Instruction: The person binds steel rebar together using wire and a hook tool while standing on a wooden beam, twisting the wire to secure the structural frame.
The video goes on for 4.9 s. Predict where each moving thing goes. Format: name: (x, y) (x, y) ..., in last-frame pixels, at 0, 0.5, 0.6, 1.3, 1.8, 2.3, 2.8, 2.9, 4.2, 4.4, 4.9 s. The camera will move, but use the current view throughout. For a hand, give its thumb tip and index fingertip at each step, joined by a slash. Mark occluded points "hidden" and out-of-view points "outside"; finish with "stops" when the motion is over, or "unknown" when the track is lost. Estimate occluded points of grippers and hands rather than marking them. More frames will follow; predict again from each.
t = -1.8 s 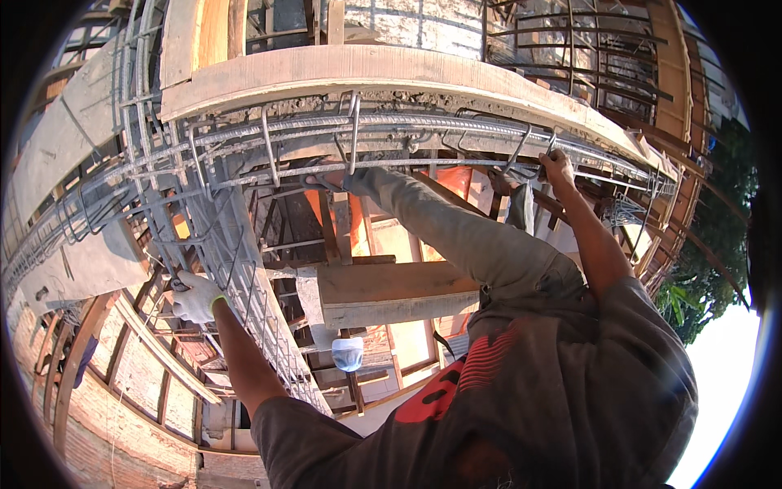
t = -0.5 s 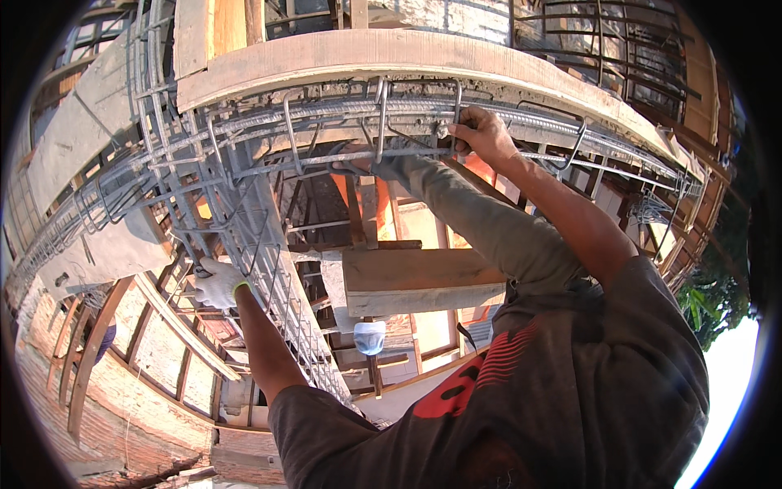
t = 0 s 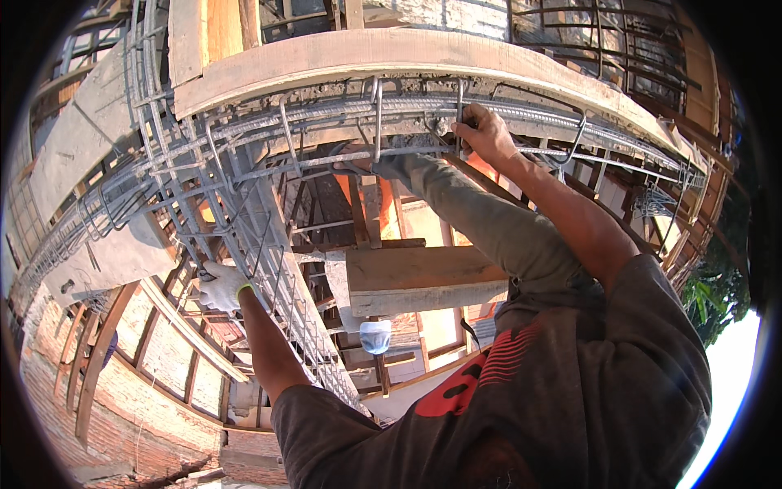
metal rebar hook tool: (205, 275) (205, 275) (205, 276) (206, 276) (203, 276) (204, 276) (204, 275) (204, 275) (200, 282) (200, 281) (199, 300)
rectangular steel stirrup: (574, 141) (574, 141) (574, 141) (579, 132) (554, 127) (530, 124) stops
left hand: (205, 262)/(205, 283) (204, 262)/(208, 283) (203, 262)/(206, 283) (206, 261)/(210, 283) (204, 262)/(207, 284) (203, 262)/(206, 284) (203, 261)/(206, 282) (203, 261)/(207, 282) (200, 262)/(201, 286) (201, 263)/(200, 288) (198, 288)/(210, 302)
right hand: (453, 126)/(462, 128) (455, 126)/(463, 127) (456, 127)/(464, 127) (544, 139)/(553, 140) (543, 140)/(546, 144) (523, 134)/(523, 137) (520, 132)/(522, 133) (520, 132)/(522, 133) (447, 36)/(451, 28) (444, 31)/(456, 23) (430, 40)/(442, 34)

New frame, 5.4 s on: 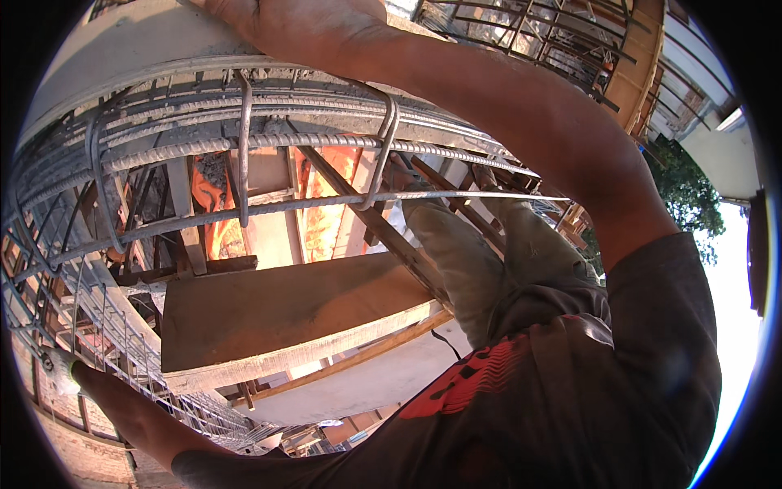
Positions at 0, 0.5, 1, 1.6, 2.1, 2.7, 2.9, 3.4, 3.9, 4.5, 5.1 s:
metal rebar hook tool: (46, 361) (64, 374) (407, 312) hidden hidden (632, 157) (633, 158) (633, 159) hidden hidden (638, 166)
rectangular steel stirrup: hidden hidden hidden hidden (564, 186) (571, 189) (571, 186) (570, 188) (584, 200) stops
rectangular steel stirrup: hidden hidden hidden hidden (574, 193) (574, 193) (574, 193) (574, 193) (574, 193) (560, 178) (569, 184)
left hand: (39, 331)/(46, 346) (59, 357)/(61, 367) (411, 280)/(408, 293) (483, 266)/(481, 276) (583, 220)/(579, 231) (632, 158)/(634, 154) (631, 159)/(634, 156) (631, 162)/(634, 157) (635, 172)/(636, 164) stops
right hand: outside outside (170, 7)/(212, 9) (524, 281)/(518, 252) (514, 246)/(506, 230) (555, 196)/(553, 195) (555, 184)/(553, 182) (542, 186)/(540, 184) (559, 187)/(562, 186) (551, 182)/(550, 182) (565, 186)/(560, 187)

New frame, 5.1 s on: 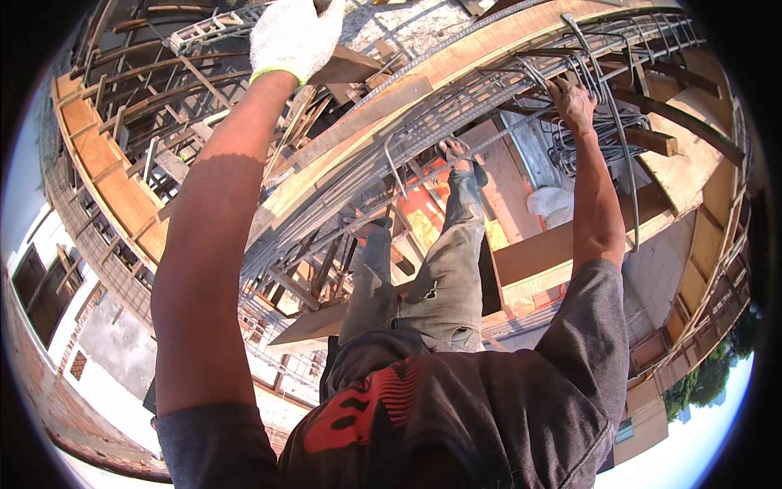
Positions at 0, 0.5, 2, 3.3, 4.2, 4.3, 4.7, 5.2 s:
metal rebar hook tool: (321, 5) (325, 3) (324, 1) hidden hidden hidden (305, 14) (308, 23)
rectangular steel stirrup: (535, 77) (530, 87) (561, 91) (520, 83) (526, 74) (531, 79) (525, 79) (533, 74)
left hand: outside/(324, 4) outside/(329, 2) (342, 4)/(327, 2) (344, 0)/(329, 1) (338, 5)/(321, 2) (341, 6)/(325, 3) (334, 14)/(322, 10) (331, 20)/(321, 18)
right hand: (542, 84)/(552, 88) (536, 97)/(544, 90) (575, 93)/(579, 82) (536, 100)/(540, 96) (534, 86)/(548, 94) (534, 89)/(548, 99) (526, 85)/(540, 95) (536, 81)/(549, 96)

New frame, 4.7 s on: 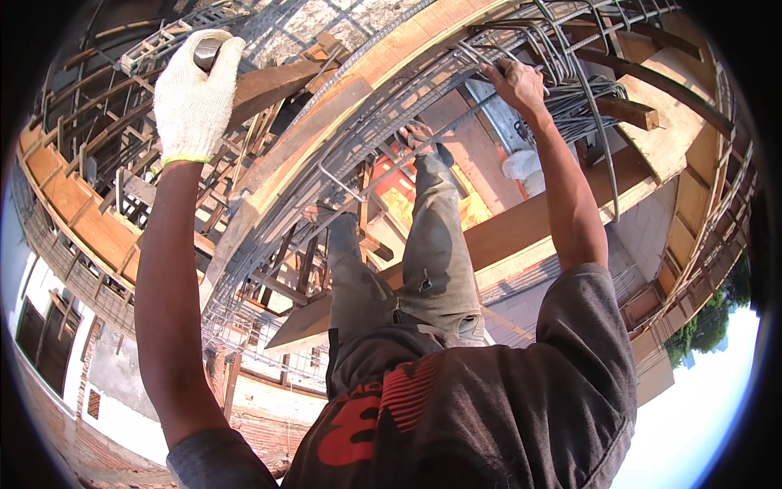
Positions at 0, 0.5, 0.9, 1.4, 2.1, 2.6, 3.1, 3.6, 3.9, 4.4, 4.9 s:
metal rebar hook tool: (208, 51) (214, 59) (229, 53) (232, 60) (235, 61) (241, 54) (240, 58) (234, 65) (234, 63) (233, 64) (225, 45)
rectangular steel stirrup: (479, 60) (486, 59) (481, 65) (450, 99) (449, 96) (465, 76) (451, 91) (427, 103) (421, 110) (369, 151) (376, 125)
left hand: (237, 43)/(227, 40) (237, 49)/(229, 48) (246, 48)/(236, 44) (251, 53)/(241, 46) (250, 55)/(241, 49) (255, 53)/(244, 48) (255, 53)/(245, 48) (252, 57)/(244, 53) (253, 54)/(243, 48) (252, 57)/(247, 53) (241, 28)/(231, 39)
right hand: (481, 66)/(498, 74) (493, 59)/(510, 72) (484, 65)/(497, 79) (463, 118)/(472, 107) (467, 111)/(479, 102) (474, 94)/(491, 98) (460, 101)/(473, 102) (436, 110)/(447, 116) (431, 124)/(436, 119) (397, 170)/(401, 160) (502, 189)/(505, 179)

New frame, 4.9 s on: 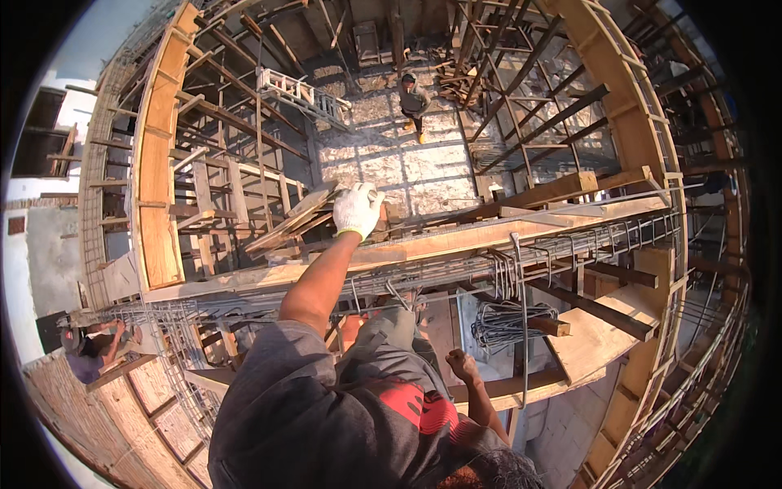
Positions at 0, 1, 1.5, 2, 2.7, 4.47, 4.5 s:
metal rebar hook tool: (371, 196) (353, 193) (357, 198) (326, 189) (276, 378) hidden hidden
rectangular steel stirrup: (356, 295) hidden hidden hidden hidden (272, 301) (266, 302)
left hand: (384, 196)/(375, 195) (390, 184)/(387, 182) (390, 178)/(382, 171) (328, 183)/(332, 184) (264, 364)/(264, 366) (294, 346)/(298, 353) (292, 346)/(297, 353)
right hand: (445, 356)/(449, 352) (397, 195)/(404, 177) (388, 196)/(395, 179) (372, 207)/(379, 188) (410, 189)/(424, 173) (303, 306)/(305, 306) (295, 306)/(297, 306)

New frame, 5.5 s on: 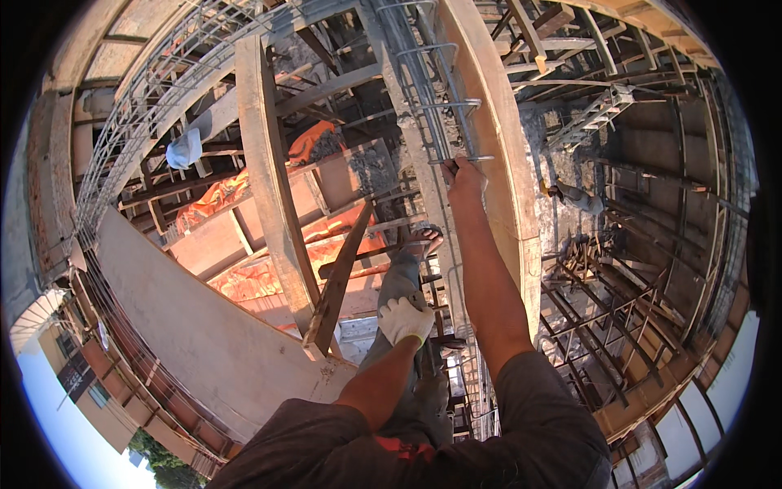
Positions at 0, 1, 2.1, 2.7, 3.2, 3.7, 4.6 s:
rectangular steel stirrup: hidden hidden (494, 389) (486, 281) (479, 238) (473, 230) (456, 201)
right hand: (457, 155)/(457, 156) (460, 167)/(457, 171) (475, 394)/(473, 395) (465, 294)/(459, 296) (461, 232)/(459, 235) (461, 228)/(462, 229) (474, 389)/(474, 388)

